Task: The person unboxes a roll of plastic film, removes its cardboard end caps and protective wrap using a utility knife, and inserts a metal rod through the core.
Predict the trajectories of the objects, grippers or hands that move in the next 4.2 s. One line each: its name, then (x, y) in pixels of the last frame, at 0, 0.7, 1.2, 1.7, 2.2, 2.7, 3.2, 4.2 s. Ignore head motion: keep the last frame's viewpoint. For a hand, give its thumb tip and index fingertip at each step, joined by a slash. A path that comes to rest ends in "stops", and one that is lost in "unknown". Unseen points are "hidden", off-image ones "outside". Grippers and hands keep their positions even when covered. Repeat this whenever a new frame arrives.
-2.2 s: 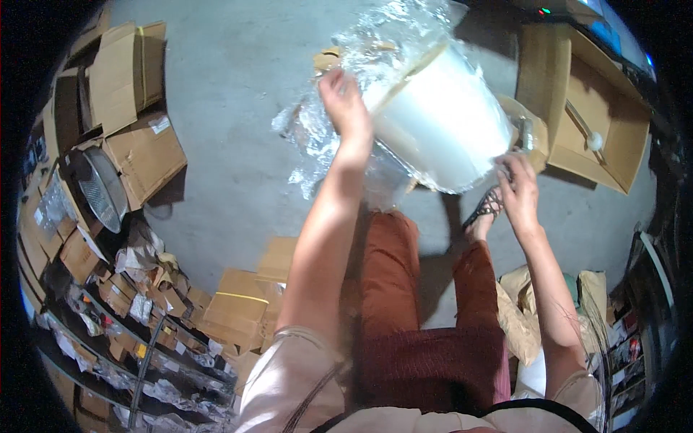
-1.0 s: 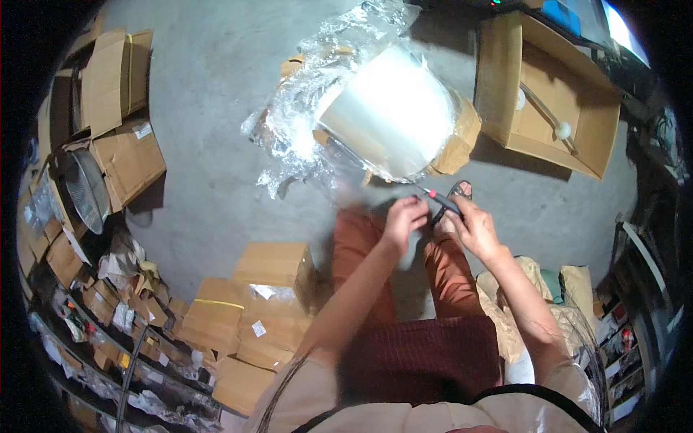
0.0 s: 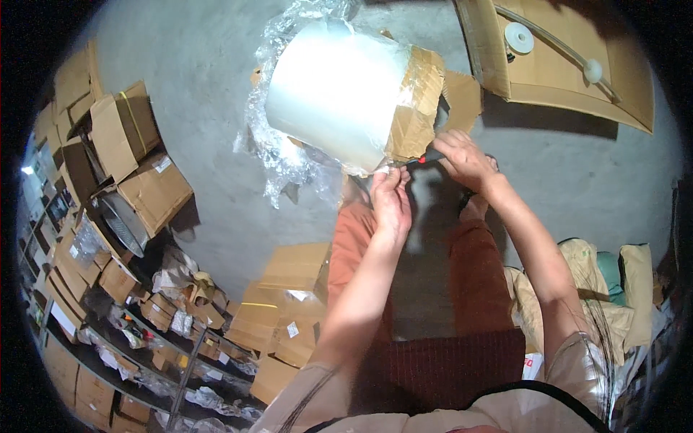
roll of clear plastic film: (341, 95) (334, 94) (336, 101) (330, 102) (330, 103) (362, 85) (343, 87) (353, 101)
red and black utility knife: (427, 158) (418, 160) (401, 188) (388, 187) (389, 189) (439, 195) (346, 184) (322, 148)
taped cardboard end cap: (417, 104) (415, 102) (410, 110) (398, 113) (402, 118) (442, 97) (420, 85) (422, 91)
clear protective plastic wrap: (279, 146) (279, 147) (276, 151) (277, 158) (277, 159) (303, 39) (293, 73) (328, 10)
left hand: (394, 167)/(393, 160) (393, 172)/(394, 168) (388, 174)/(391, 171) (374, 197)/(370, 197) (376, 211)/(372, 204) (413, 181)/(433, 172) (378, 141)/(378, 137) (393, 143)/(392, 138)
right hand: (442, 158)/(434, 144) (431, 154)/(429, 149) (411, 178)/(411, 158) (405, 177)/(406, 159) (403, 185)/(408, 172) (437, 190)/(440, 190) (387, 186)/(382, 174) (370, 157)/(378, 149)

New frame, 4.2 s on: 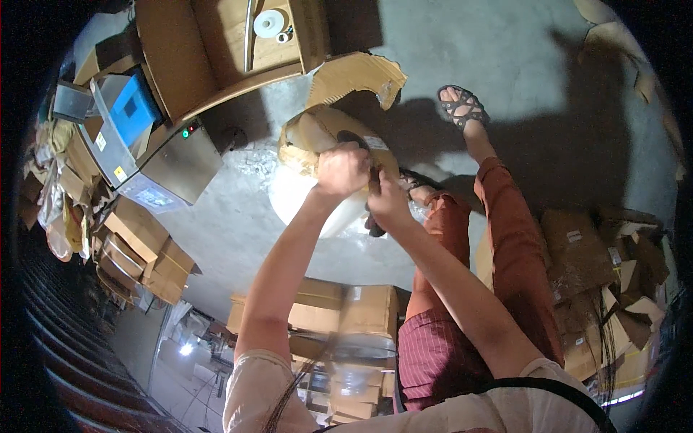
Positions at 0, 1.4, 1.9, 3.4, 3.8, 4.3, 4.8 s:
roll of clear plastic film: (316, 195) (313, 184) (321, 172) (300, 197) (296, 188) (278, 195) (286, 209)
red and black utility knife: (375, 200) (361, 150) (445, 131) (403, 70) stops
metal rod with white cone: (249, 35) (249, 35) (249, 35) (249, 35) outside outside (153, 215)
taped cardboard end cap: (316, 139) (302, 147) (272, 149) (243, 141) stops
clear protective plastic wrap: (265, 173) (264, 168) (285, 133) (284, 224) stops
black plastic core plug: (351, 141) (343, 143) (437, 119) hidden hidden hidden hidden
left hand: (365, 164)/(361, 163) (352, 179)/(351, 173) (279, 111)/(287, 113) (340, 203)/(287, 179) (340, 203)/(292, 175) (336, 200)/(284, 172) (338, 188)/(286, 171)
right hand: (370, 187)/(375, 170) (361, 165)/(367, 140) (446, 149)/(448, 134) (356, 21)/(344, 16) outside outside (154, 193)/(146, 166)

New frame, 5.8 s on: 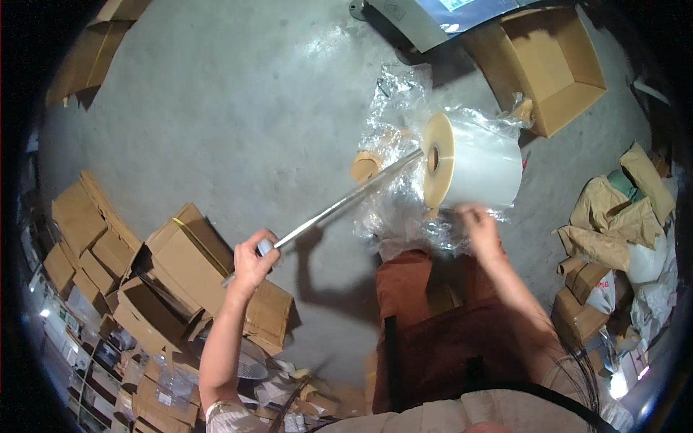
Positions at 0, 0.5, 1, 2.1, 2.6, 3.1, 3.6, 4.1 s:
metal rod with white cone: (323, 214) (333, 178) (354, 170) (275, 216) (517, 137) (590, 166) (631, 218) (610, 211)
left hand: (276, 250)/(273, 244) (294, 192)/(291, 188) (323, 176)/(320, 172) (215, 269)/(210, 265) (508, 294)/(495, 269) (602, 279)/(603, 255) (612, 286)/(614, 258) (597, 295)/(602, 259)
right hand: (463, 212)/(460, 213) (484, 158)/(491, 169) (486, 154)/(490, 167) (479, 157)/(480, 167) (522, 299)/(513, 265) (603, 274)/(595, 250) (625, 277)/(616, 252) (606, 280)/(594, 259)

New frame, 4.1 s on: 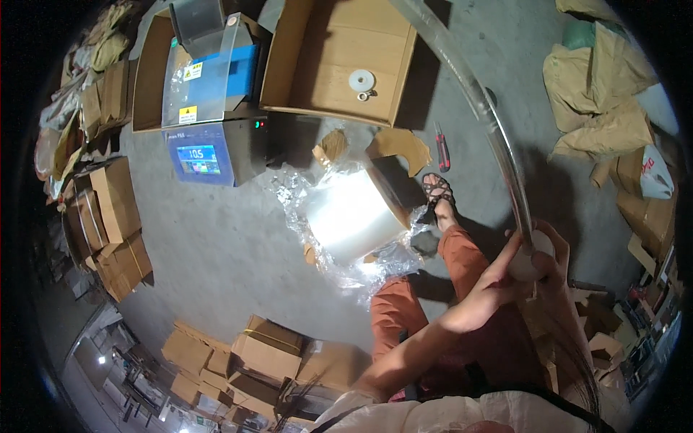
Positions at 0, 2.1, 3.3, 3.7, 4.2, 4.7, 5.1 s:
roll of clear plastic film: (353, 212) (353, 212) (366, 215) (365, 214) (369, 221) (368, 224) (366, 219)
metal rod with white cone: (500, 146) (461, 172) (421, 172) (419, 173) (431, 181) (368, 234) (368, 234)
clear protective plastic wrap: (312, 233) (312, 233) (362, 146) (350, 150) (342, 172) (343, 169) (332, 178)
left hand: (524, 290)/(521, 226) (419, 197)/(421, 192) (361, 153)/(355, 152) (358, 149)/(353, 146) (350, 204)/(347, 193) (355, 215)/(347, 202) (356, 221)/(349, 207)
right hand: (539, 257)/(524, 224) (491, 179)/(489, 173) (406, 191)/(401, 184) (405, 199)/(403, 196) (404, 203)/(405, 199) (373, 174)/(378, 166) (381, 155)/(385, 154)

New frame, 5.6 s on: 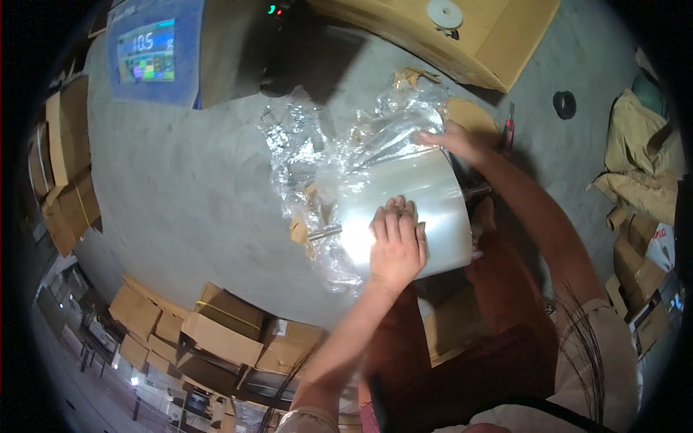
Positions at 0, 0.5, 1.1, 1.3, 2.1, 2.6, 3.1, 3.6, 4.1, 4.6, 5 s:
roll of clear plastic film: (405, 214) (405, 223) (408, 238) (407, 239) (422, 235) (416, 239) (444, 218) (422, 228) (373, 306) (281, 357) (263, 365)
metal rod with white cone: (401, 211) (401, 211) (401, 211) (401, 211) (401, 211) (411, 232) (432, 212) (418, 232) (390, 302) (317, 341) (292, 330)
clear protective plastic wrap: (352, 146) (348, 152) (349, 156) (352, 156) (365, 151) (356, 177) stops
left hand: (418, 229)/(409, 204) (425, 243)/(417, 221) (346, 183)/(360, 162) (347, 183)/(361, 163) (434, 143)/(423, 114) (327, 229)/(326, 230) (379, 216)/(370, 216) (362, 236)/(359, 245) (313, 306)/(315, 305) (271, 344)/(273, 340) (262, 366)/(260, 353)
right hand: (423, 138)/(431, 134) (439, 119)/(449, 112) (417, 239)/(411, 214) (416, 250)/(412, 221) (415, 271)/(411, 248) (481, 178)/(484, 168) (494, 194)/(492, 187) (486, 199)/(488, 198) (469, 265)/(464, 252) (331, 329)/(360, 346) (262, 342)/(298, 340)

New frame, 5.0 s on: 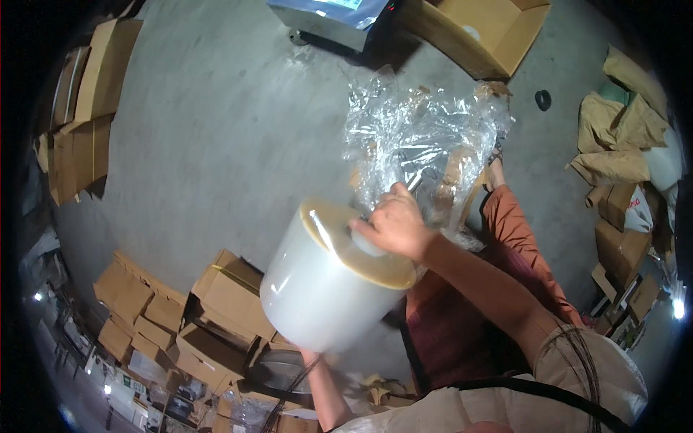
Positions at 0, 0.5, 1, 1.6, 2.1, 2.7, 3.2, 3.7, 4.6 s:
roll of clear plastic film: (334, 276) (395, 169) (412, 139) (419, 143) stops
metal rod with white cone: (357, 247) (397, 175) (414, 142) stops
left hand: (299, 316)/(295, 306) (341, 187)/(340, 192) (360, 158)/(357, 163) (374, 205)/(379, 204) (448, 196)/(444, 191) (452, 209)/(452, 205) (481, 277)/(477, 238) (493, 288)/(490, 250) (468, 348)/(458, 308)
right hand: (355, 224)/(386, 228) (440, 139)/(452, 153) (445, 115)/(457, 121) (440, 124)/(443, 119) (475, 160)/(467, 157) (504, 169)/(506, 169) (564, 209)/(525, 201) (542, 224)/(527, 215) (585, 318)/(570, 277)

